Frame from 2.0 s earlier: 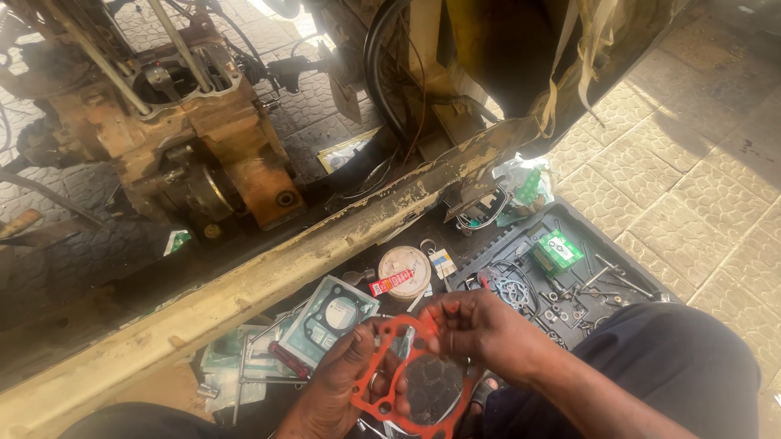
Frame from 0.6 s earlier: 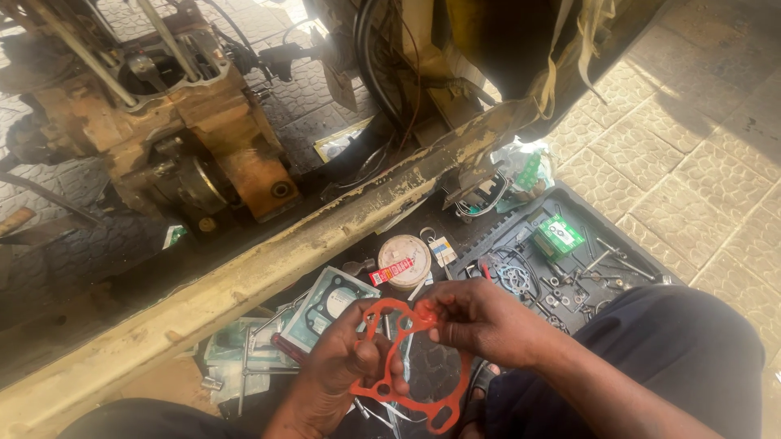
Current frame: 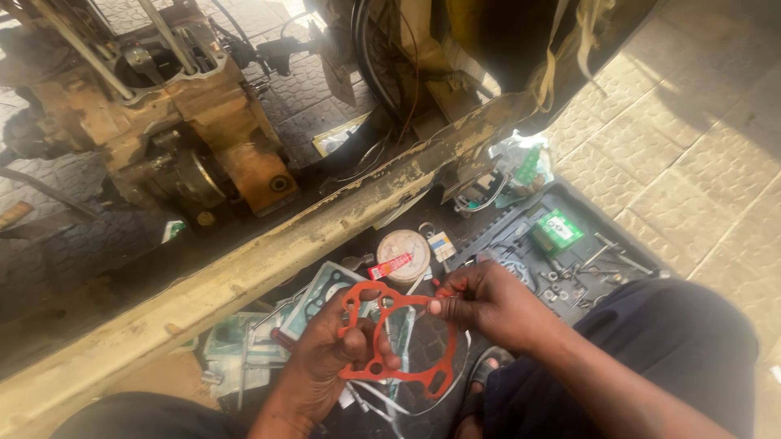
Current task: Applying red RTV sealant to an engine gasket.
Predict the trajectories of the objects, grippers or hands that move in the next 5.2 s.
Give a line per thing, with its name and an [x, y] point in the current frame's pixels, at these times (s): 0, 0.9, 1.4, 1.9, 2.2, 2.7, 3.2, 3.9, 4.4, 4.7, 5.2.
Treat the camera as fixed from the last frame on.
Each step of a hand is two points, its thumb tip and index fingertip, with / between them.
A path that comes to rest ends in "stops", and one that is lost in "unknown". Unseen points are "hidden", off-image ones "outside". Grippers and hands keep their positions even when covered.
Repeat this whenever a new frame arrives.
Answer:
red engine gasket: [399, 339] [393, 350] [387, 334] [394, 333] [399, 327] [404, 320] [391, 311] [403, 329] [410, 341] [416, 362] [410, 315]
left hand: [355, 337]/[381, 298] [350, 341]/[376, 298] [340, 330]/[371, 290] [345, 327]/[377, 288] [350, 325]/[376, 285] [336, 307]/[379, 287] [310, 307]/[362, 285] [339, 316]/[383, 302] [346, 325]/[392, 295] [354, 335]/[398, 298] [337, 313]/[369, 279]
right hand: [433, 314]/[439, 319] [434, 322]/[426, 307] [435, 310]/[437, 314] [434, 323]/[418, 284] [446, 280]/[450, 306] [449, 278]/[437, 288] [449, 279]/[443, 300] [436, 287]/[424, 248] [436, 299]/[432, 297] [432, 330]/[434, 316] [440, 287]/[430, 270]

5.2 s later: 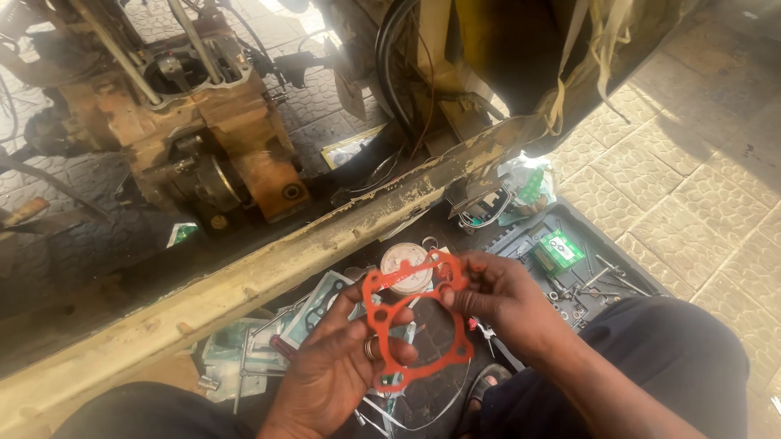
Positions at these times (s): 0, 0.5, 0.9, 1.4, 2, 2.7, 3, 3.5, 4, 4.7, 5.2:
red engine gasket: [417, 320] [425, 332] [419, 354] [421, 361] [424, 367] [413, 306] [423, 304] [431, 311] [434, 321] [442, 340] [435, 358]
left hand: [347, 314]/[377, 283] [377, 333]/[380, 291] [383, 347]/[387, 298] [385, 347]/[388, 302] [393, 355]/[399, 306] [424, 366]/[441, 313] [433, 366]/[448, 314] [447, 376]/[457, 324] [447, 380]/[456, 335] [446, 400]/[456, 359] [426, 426]/[433, 398]
right hand: [447, 293]/[437, 276] [467, 272]/[466, 294] [465, 313]/[469, 316] [470, 321]/[469, 323] [455, 329]/[435, 293] [463, 315]/[448, 290] [465, 275]/[473, 305] [467, 279]/[462, 286] [483, 253]/[477, 256] [473, 291]/[479, 301] [463, 340]/[465, 334]

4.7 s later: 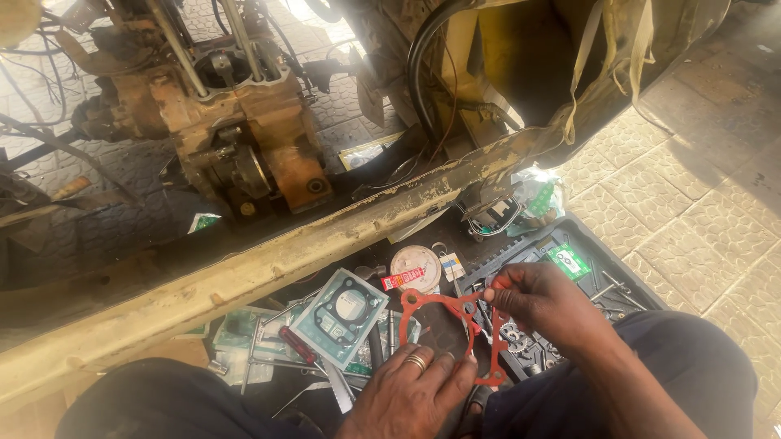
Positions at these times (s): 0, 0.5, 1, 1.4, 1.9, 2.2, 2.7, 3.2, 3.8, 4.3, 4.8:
red engine gasket: [453, 337] [446, 352] [437, 345] [435, 345] [445, 365] [457, 369] [431, 329] [409, 337] [429, 366] [435, 377] [436, 384]
left hand: [453, 393]/[466, 355] [434, 416]/[442, 390] [429, 411]/[446, 384] [426, 413]/[443, 386] [434, 424]/[447, 399] [429, 413]/[443, 398] [317, 319]/[353, 306] [341, 320]/[372, 307] [386, 333]/[398, 320] [404, 341]/[406, 326] [409, 344]/[407, 331]
right hand: [485, 292]/[490, 303] [474, 337]/[476, 332] [466, 324]/[454, 321] [453, 334]/[446, 320] [450, 334]/[457, 336] [455, 332]/[442, 314] [474, 296]/[461, 283] [465, 298]/[463, 311] [466, 332]/[456, 315] [456, 344]/[449, 327] [448, 330]/[444, 335]

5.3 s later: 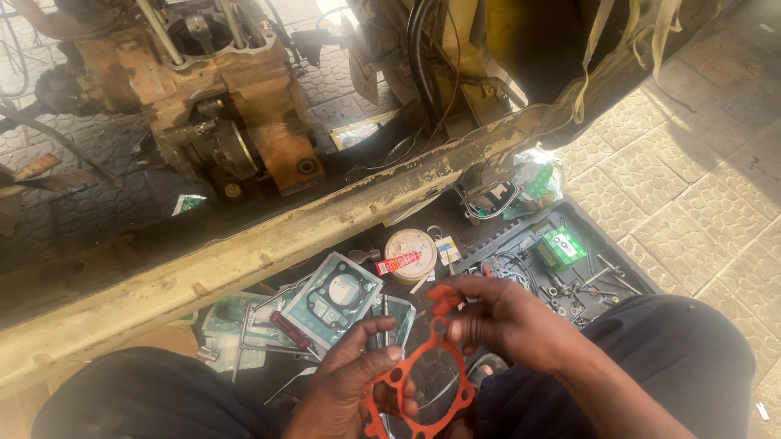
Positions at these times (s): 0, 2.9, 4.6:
red engine gasket: [420, 385] hidden [308, 203]
left hand: [399, 345]/[396, 328] [321, 280]/[305, 263] [208, 243]/[228, 218]
right hand: [449, 329]/[435, 304] outside/[450, 407] [379, 169]/[370, 172]

